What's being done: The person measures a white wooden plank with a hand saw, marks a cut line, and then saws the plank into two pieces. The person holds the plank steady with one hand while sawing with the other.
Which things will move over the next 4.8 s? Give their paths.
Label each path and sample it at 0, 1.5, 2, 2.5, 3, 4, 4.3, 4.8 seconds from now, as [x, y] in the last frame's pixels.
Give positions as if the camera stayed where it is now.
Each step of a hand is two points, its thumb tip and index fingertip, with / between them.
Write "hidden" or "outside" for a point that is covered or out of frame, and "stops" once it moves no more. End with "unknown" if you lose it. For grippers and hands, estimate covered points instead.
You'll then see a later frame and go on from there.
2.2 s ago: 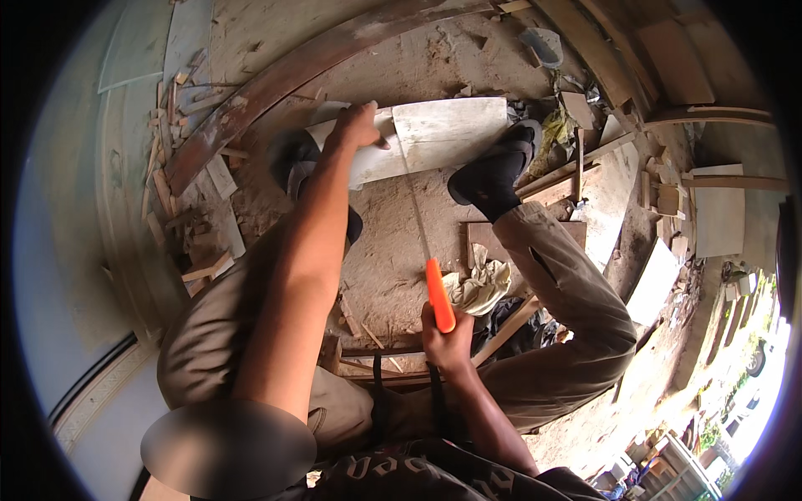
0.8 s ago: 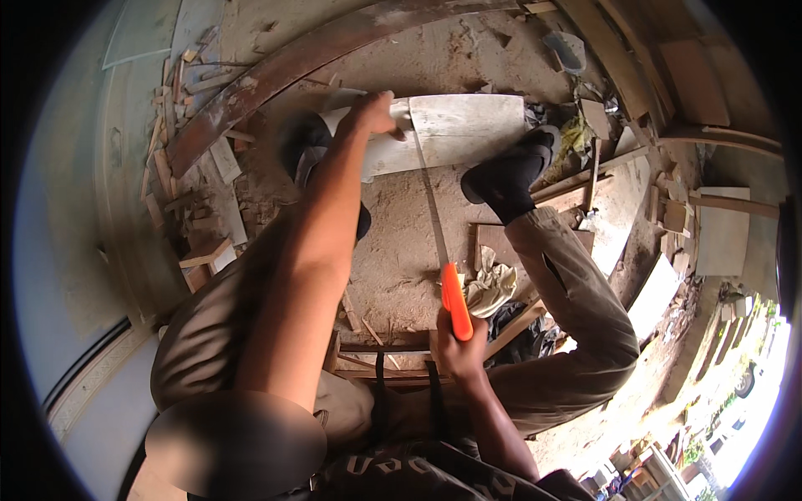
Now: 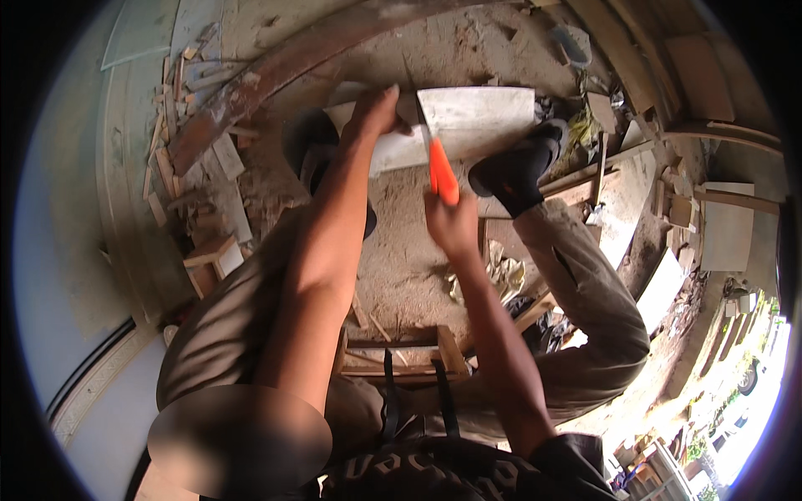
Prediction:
hand saw with orange handle: [435, 148] [429, 152] [432, 146] [419, 174] [484, 167] [521, 219] [501, 209] [496, 200]
left hand: [401, 131]/[388, 91] [402, 131]/[389, 96] [407, 130]/[391, 93] [401, 127]/[380, 84] [408, 135]/[389, 104] [382, 119]/[373, 113] [389, 125]/[384, 105] [410, 108]/[415, 97]
right hand: [427, 204]/[434, 220] [431, 208]/[437, 222] [432, 204]/[438, 221] [414, 207]/[417, 211] [459, 222]/[456, 226] [510, 249]/[506, 255] [500, 249]/[499, 263] [500, 247]/[500, 259]

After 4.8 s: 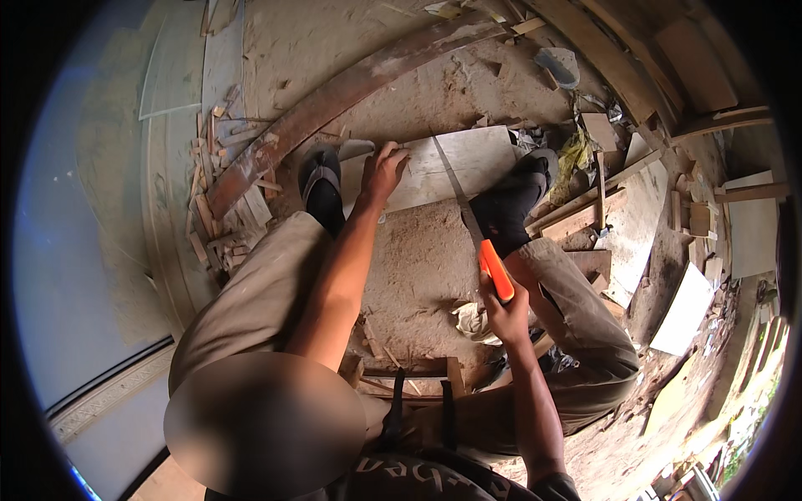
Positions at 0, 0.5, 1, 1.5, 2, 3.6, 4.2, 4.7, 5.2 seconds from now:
hand saw with orange handle: [477, 235] [478, 240] [457, 248] [434, 277] [427, 284] [421, 216] [415, 269] [420, 287] [425, 284]
white wooden plank: [426, 170] [422, 170] [422, 170] [430, 166] [430, 163] [443, 163] [422, 162] stops
left hand: [407, 158]/[410, 147] [387, 135]/[381, 139] [409, 174]/[384, 140] [403, 175]/[383, 147] [403, 176]/[383, 143] [389, 174]/[373, 148] [384, 177]/[368, 149] [382, 176]/[367, 149] [377, 169]/[360, 144]
right hand: [482, 278]/[485, 289] [485, 283]/[487, 291] [462, 301]/[466, 309] [429, 326]/[440, 336] [421, 333]/[434, 341] [405, 257]/[412, 268] [408, 312]/[415, 314] [414, 329]/[419, 322] [410, 329]/[417, 326]

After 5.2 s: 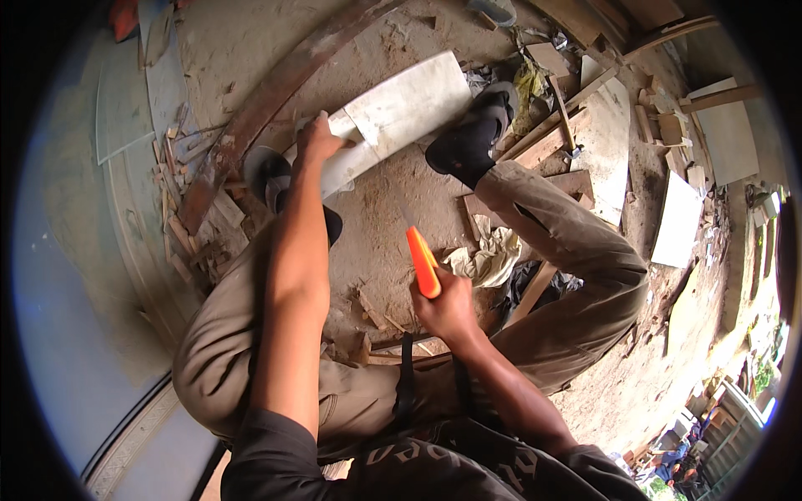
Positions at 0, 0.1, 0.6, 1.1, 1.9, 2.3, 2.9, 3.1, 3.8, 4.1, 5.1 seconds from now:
hand saw with orange handle: [411, 230] [416, 202] [404, 235] [407, 273] [424, 242] [427, 225] [407, 196] [399, 145] [413, 227] [397, 163] [399, 169]
white wooden plank: [381, 120] [364, 104] [375, 105] [391, 108] [383, 117] [387, 120] [376, 123] [392, 120] [376, 119] [389, 123] [387, 124]
left hand: [343, 140]/[322, 121] [340, 138]/[310, 116] [340, 149]/[315, 127] [338, 150]/[316, 129] [361, 122]/[351, 103] [362, 125]/[354, 113] [352, 122]/[352, 112] [362, 125]/[364, 115] [355, 124]/[348, 108] [359, 125]/[358, 115] [358, 122]/[357, 112]
right hand: [407, 280]/[413, 276] [410, 261]/[421, 259] [424, 310]/[432, 297] [420, 344]/[429, 332] [429, 290]/[432, 287] [430, 271]/[438, 281] [413, 242]/[421, 251] [399, 192]/[408, 205] [409, 266]/[415, 274] [396, 209]/[403, 216] [395, 210]/[407, 223]

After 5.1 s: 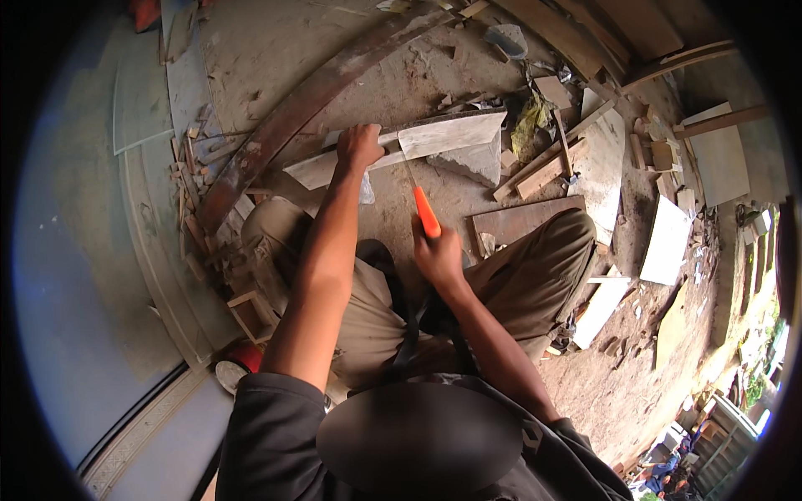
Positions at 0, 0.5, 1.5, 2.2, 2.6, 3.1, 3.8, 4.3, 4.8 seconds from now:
hand saw with orange handle: [417, 192] [412, 184] [417, 187] [427, 205] [436, 221] [441, 221] [418, 182] [419, 191] [415, 189]
left hand: [374, 143]/[373, 134] [379, 154]/[380, 143] [372, 147]/[373, 136] [370, 145]/[370, 136] [365, 138]/[364, 126] [363, 140]/[363, 124] [377, 148]/[373, 130] [371, 139]/[363, 118] [379, 155]/[382, 144]
right hand: [414, 228]/[422, 239] [407, 199]/[414, 215] [418, 219]/[428, 238] [432, 235]/[440, 247] [438, 248]/[447, 266] [440, 251]/[447, 262] [422, 220]/[429, 227] [428, 232]/[433, 238] [418, 215]/[423, 228]

